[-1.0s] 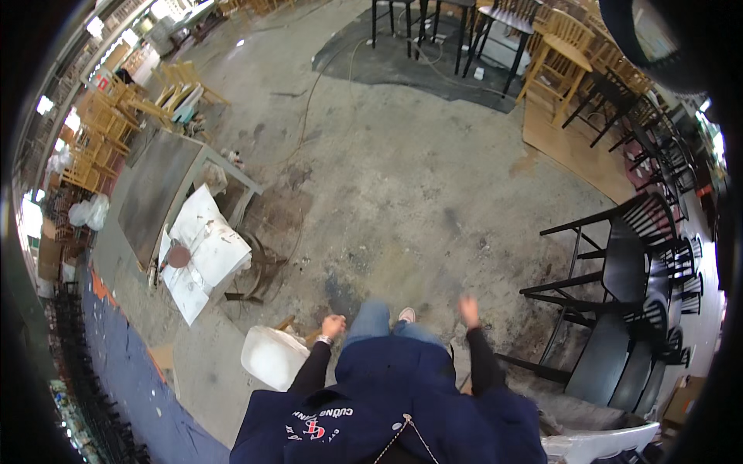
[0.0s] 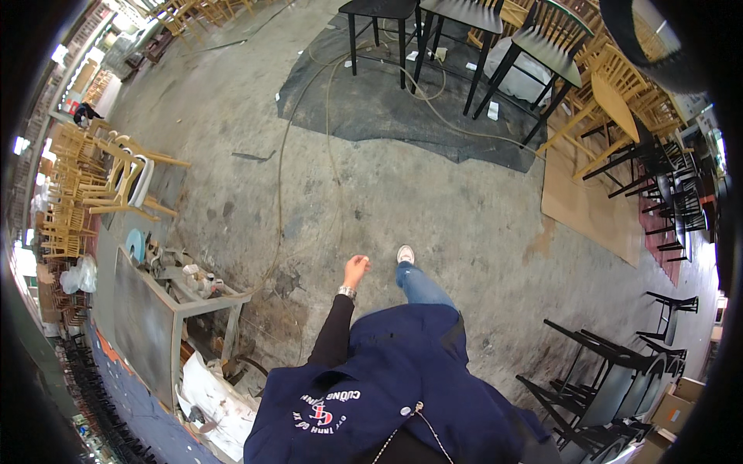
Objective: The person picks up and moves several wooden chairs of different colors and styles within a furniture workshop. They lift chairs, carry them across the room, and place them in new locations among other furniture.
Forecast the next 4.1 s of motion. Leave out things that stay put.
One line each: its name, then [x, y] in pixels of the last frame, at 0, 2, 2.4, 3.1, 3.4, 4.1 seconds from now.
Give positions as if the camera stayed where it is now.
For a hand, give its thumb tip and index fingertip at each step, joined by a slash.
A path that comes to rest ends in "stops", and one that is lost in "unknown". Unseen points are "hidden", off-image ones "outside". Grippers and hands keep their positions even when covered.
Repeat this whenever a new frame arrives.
black spindle-back bar chair: [378, 16] [378, 16] [386, 28] [367, 24] [357, 46] [330, 123]
left hand: [366, 257]/[367, 259] outside outside outside outside [295, 25]/[294, 27]
right hand: [451, 354]/[454, 358] [347, 106]/[346, 113] [289, 93]/[286, 97] [360, 3]/[363, 5] outside [298, 90]/[294, 96]

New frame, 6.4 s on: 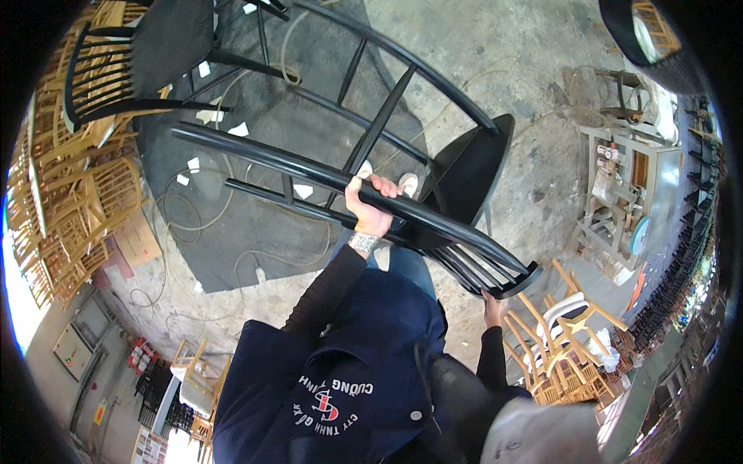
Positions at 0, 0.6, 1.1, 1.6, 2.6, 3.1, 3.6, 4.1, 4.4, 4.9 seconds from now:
black spindle-back bar chair: [453, 188] [487, 236] [494, 223] [516, 239] [437, 199] [434, 200] [453, 226] [462, 211] [474, 187] [529, 71]
left hand: [351, 180]/[375, 190] [400, 319]/[413, 309] [369, 281]/[366, 268] [330, 168]/[374, 173] [511, 360]/[493, 329] [375, 246]/[357, 250] [392, 262]/[371, 265] [401, 262]/[375, 267] [418, 261]/[391, 269] [491, 141]/[459, 147]
right hand: [482, 291]/[486, 288] [507, 264]/[511, 251] [445, 305]/[453, 286] [504, 305]/[518, 297] [457, 327]/[462, 309] [503, 344]/[495, 329] [509, 343]/[496, 334] [505, 327]/[493, 322] [490, 297]/[481, 291] [584, 54]/[579, 63]

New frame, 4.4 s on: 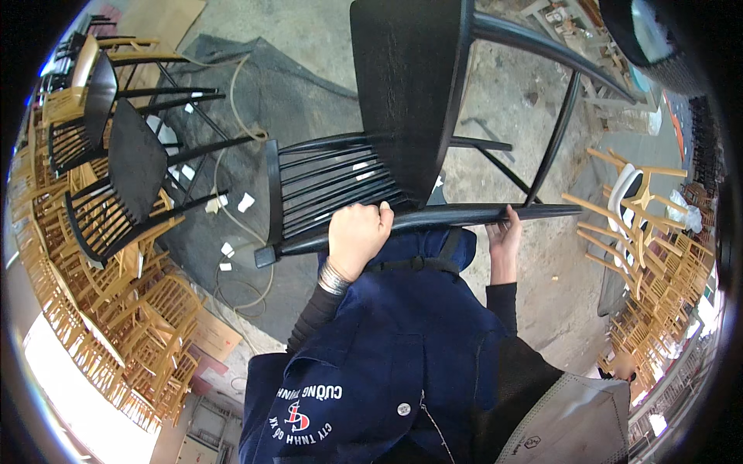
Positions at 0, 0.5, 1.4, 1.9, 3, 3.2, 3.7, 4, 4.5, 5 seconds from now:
black spindle-back bar chair: [409, 114] outside hidden hidden hidden hidden hidden hidden hidden hidden
left hand: [387, 205]/[372, 227] [384, 68]/[365, 92] outside unknown
right hand: [511, 206]/[501, 206] outside unknown

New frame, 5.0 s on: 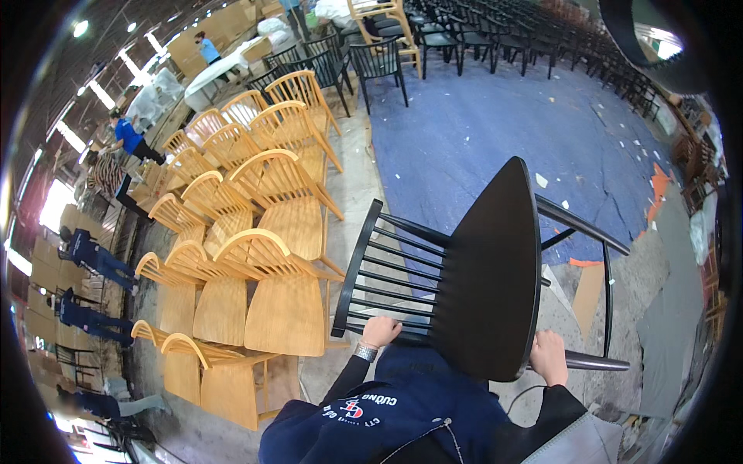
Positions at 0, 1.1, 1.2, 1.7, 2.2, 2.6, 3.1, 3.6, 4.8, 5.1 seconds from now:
black spindle-back bar chair: [485, 278] [477, 60] [471, 58] [439, 50] [430, 46] [437, 33] [433, 35] [420, 29] [386, 36] hidden
left hand: [401, 326]/[391, 328] [449, 112]/[441, 119] [449, 108]/[440, 115] [449, 92]/[444, 92] [459, 71]/[455, 72] [427, 45]/[419, 47] [425, 52]/[423, 54] [412, 38]/[408, 43] [451, 133]/[453, 136] [443, 149]/[445, 151]
right hand: [531, 336]/[534, 348] [528, 96]/[527, 98] [521, 90]/[519, 92] [479, 62]/[475, 64] [449, 68]/[448, 71] [478, 74]/[476, 78] [475, 67]/[473, 71] [457, 57]/[454, 60] [360, 44]/[353, 43] [334, 70]/[329, 71]

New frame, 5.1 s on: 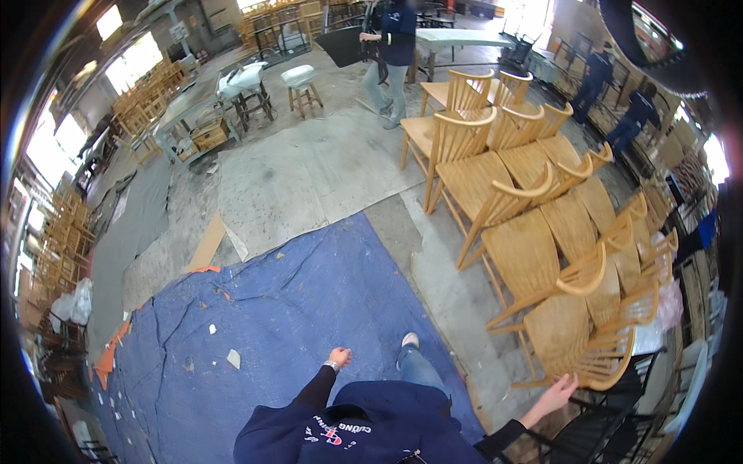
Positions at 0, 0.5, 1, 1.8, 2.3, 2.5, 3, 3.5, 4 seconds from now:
left hand: [350, 349]/[349, 352] [340, 316]/[342, 321] [330, 214]/[330, 220] [308, 146]/[310, 151] [302, 69]/[304, 73] [309, 46]/[312, 49] [323, 34]/[325, 38] [319, 26]/[323, 30] [319, 21]/[321, 24]
right hand: [568, 374]/[575, 371] [419, 184]/[417, 179] [388, 138]/[390, 137] [341, 57]/[341, 57] [345, 33]/[345, 31] [361, 21]/[364, 19] [371, 17]/[373, 20] [366, 17]/[372, 20] [366, 14]/[369, 15]

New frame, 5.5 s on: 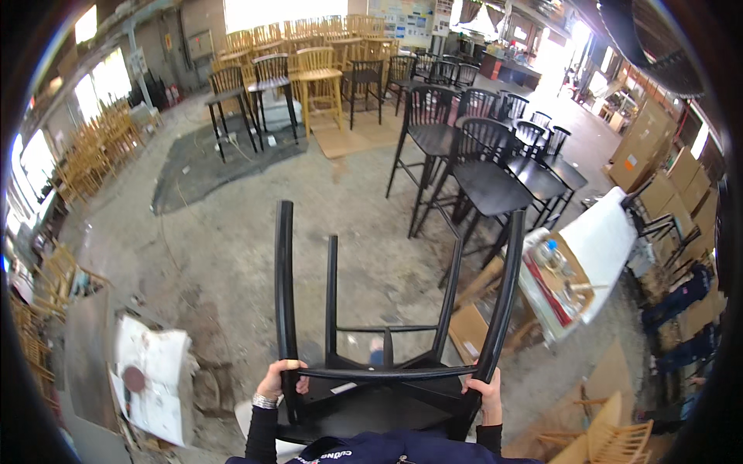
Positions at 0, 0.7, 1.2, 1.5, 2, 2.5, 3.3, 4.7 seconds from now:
black spindle-back wooden chair: [383, 400] [358, 288] [348, 210] [347, 186] [353, 152] [389, 130] [434, 120] [426, 107]
left hand: [295, 366]/[307, 379] [284, 258]/[297, 263] [312, 162]/[316, 166] [321, 132]/[322, 133] [334, 105]/[335, 108] [378, 94]/[378, 96] [402, 109]/[402, 112] [370, 70]/[369, 70]
right hand: [469, 382]/[474, 372] [408, 229]/[409, 227] [400, 172]/[401, 178] [411, 190]/[410, 196] [397, 162]/[392, 163] [407, 133]/[404, 132] [444, 97]/[446, 99] [420, 88]/[424, 89]

